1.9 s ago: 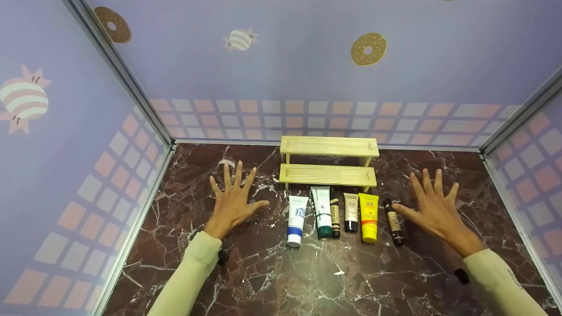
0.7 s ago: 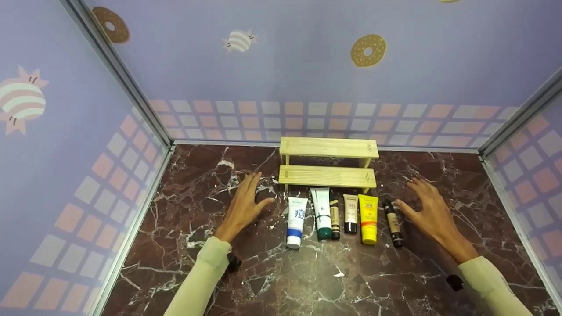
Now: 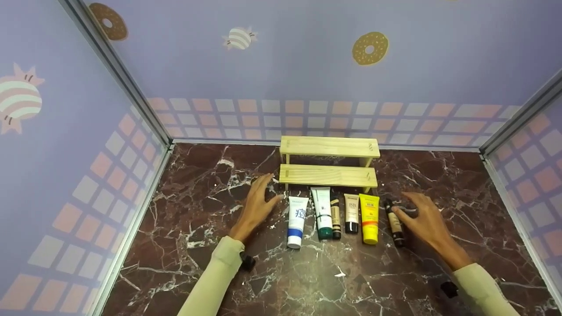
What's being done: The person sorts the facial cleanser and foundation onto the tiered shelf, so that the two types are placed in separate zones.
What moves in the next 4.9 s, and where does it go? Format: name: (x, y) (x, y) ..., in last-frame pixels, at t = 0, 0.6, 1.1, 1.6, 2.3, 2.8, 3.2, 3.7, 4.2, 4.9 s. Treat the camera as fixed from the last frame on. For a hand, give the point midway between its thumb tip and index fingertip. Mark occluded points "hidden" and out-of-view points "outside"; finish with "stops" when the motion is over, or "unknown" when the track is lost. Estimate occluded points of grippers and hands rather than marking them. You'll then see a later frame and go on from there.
dark foundation tube with tan label: (394, 223) (394, 223) (394, 223) (393, 222) (393, 220) (392, 220) (392, 216) (395, 207) (394, 200) (388, 189)
left hand: (275, 181) (275, 177) (278, 176) (281, 174) stops
right hand: (395, 197) (392, 204) (391, 207) (389, 209) (387, 212) (387, 213) (389, 211) (392, 200) (391, 191) (386, 181)

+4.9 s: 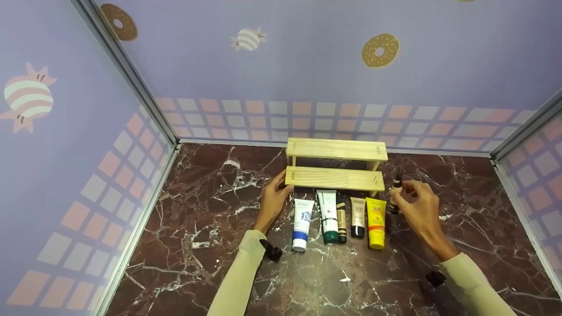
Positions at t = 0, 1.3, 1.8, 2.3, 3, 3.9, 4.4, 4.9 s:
dark foundation tube with tan label: (396, 194) (380, 170) (368, 164) (354, 155) (339, 143) (326, 137) (317, 134) (311, 130)
right hand: (393, 185) (377, 167) (364, 161) (350, 152) (335, 141) (322, 133) (314, 130) (308, 127)

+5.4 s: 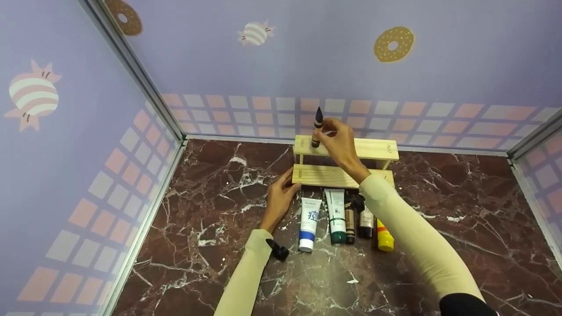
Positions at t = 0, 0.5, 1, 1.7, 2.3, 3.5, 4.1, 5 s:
right hand: (313, 124) (313, 127) (327, 130) (353, 132) (368, 143) (382, 174) (388, 188) (393, 208)

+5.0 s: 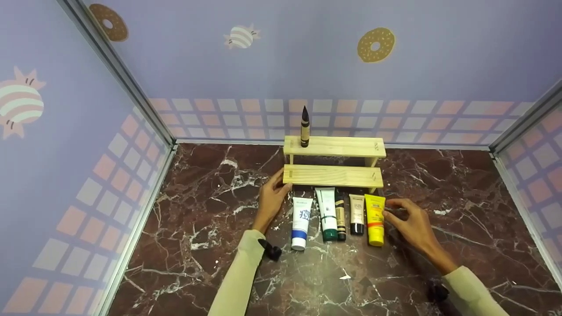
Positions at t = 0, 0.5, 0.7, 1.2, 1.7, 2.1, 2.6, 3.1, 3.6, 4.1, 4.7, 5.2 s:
yellow facial cleanser tube: (375, 219) (375, 219) (375, 219) (375, 219) (375, 219) (375, 219) (376, 219) (375, 220) (374, 220) (376, 218) (379, 212) (381, 204)
right hand: (382, 204) (380, 208) (379, 210) (377, 211) (375, 209) (375, 209) (373, 207) (373, 208) (371, 210) (373, 210) (377, 204) (379, 196)

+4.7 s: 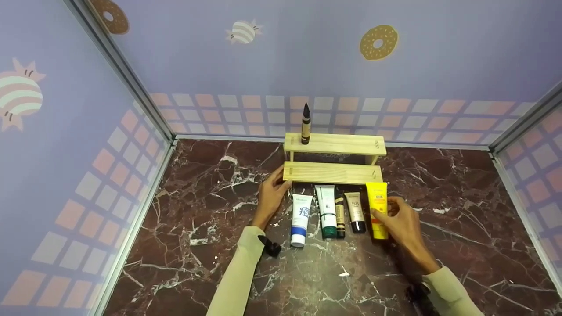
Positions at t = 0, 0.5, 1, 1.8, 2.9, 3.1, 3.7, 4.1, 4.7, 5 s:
yellow facial cleanser tube: (378, 210) (381, 202) (384, 195) (382, 187) (357, 173) (352, 170) (338, 161) (330, 157) (319, 156) (312, 157)
right hand: (377, 202) (379, 194) (382, 187) (380, 181) (355, 167) (351, 165) (335, 157) (328, 153) (316, 152) (309, 153)

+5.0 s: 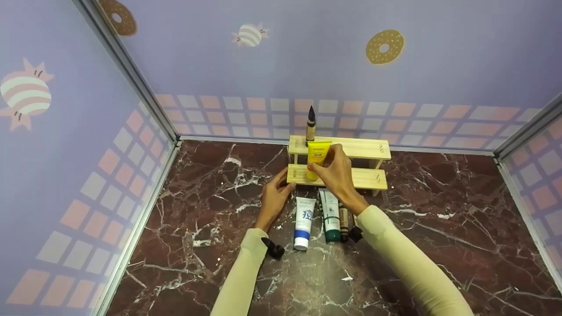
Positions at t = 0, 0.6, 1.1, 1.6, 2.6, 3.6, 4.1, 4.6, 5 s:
right hand: (313, 156) (305, 155) (304, 157) (305, 156) (348, 172) (361, 195) (358, 203) stops

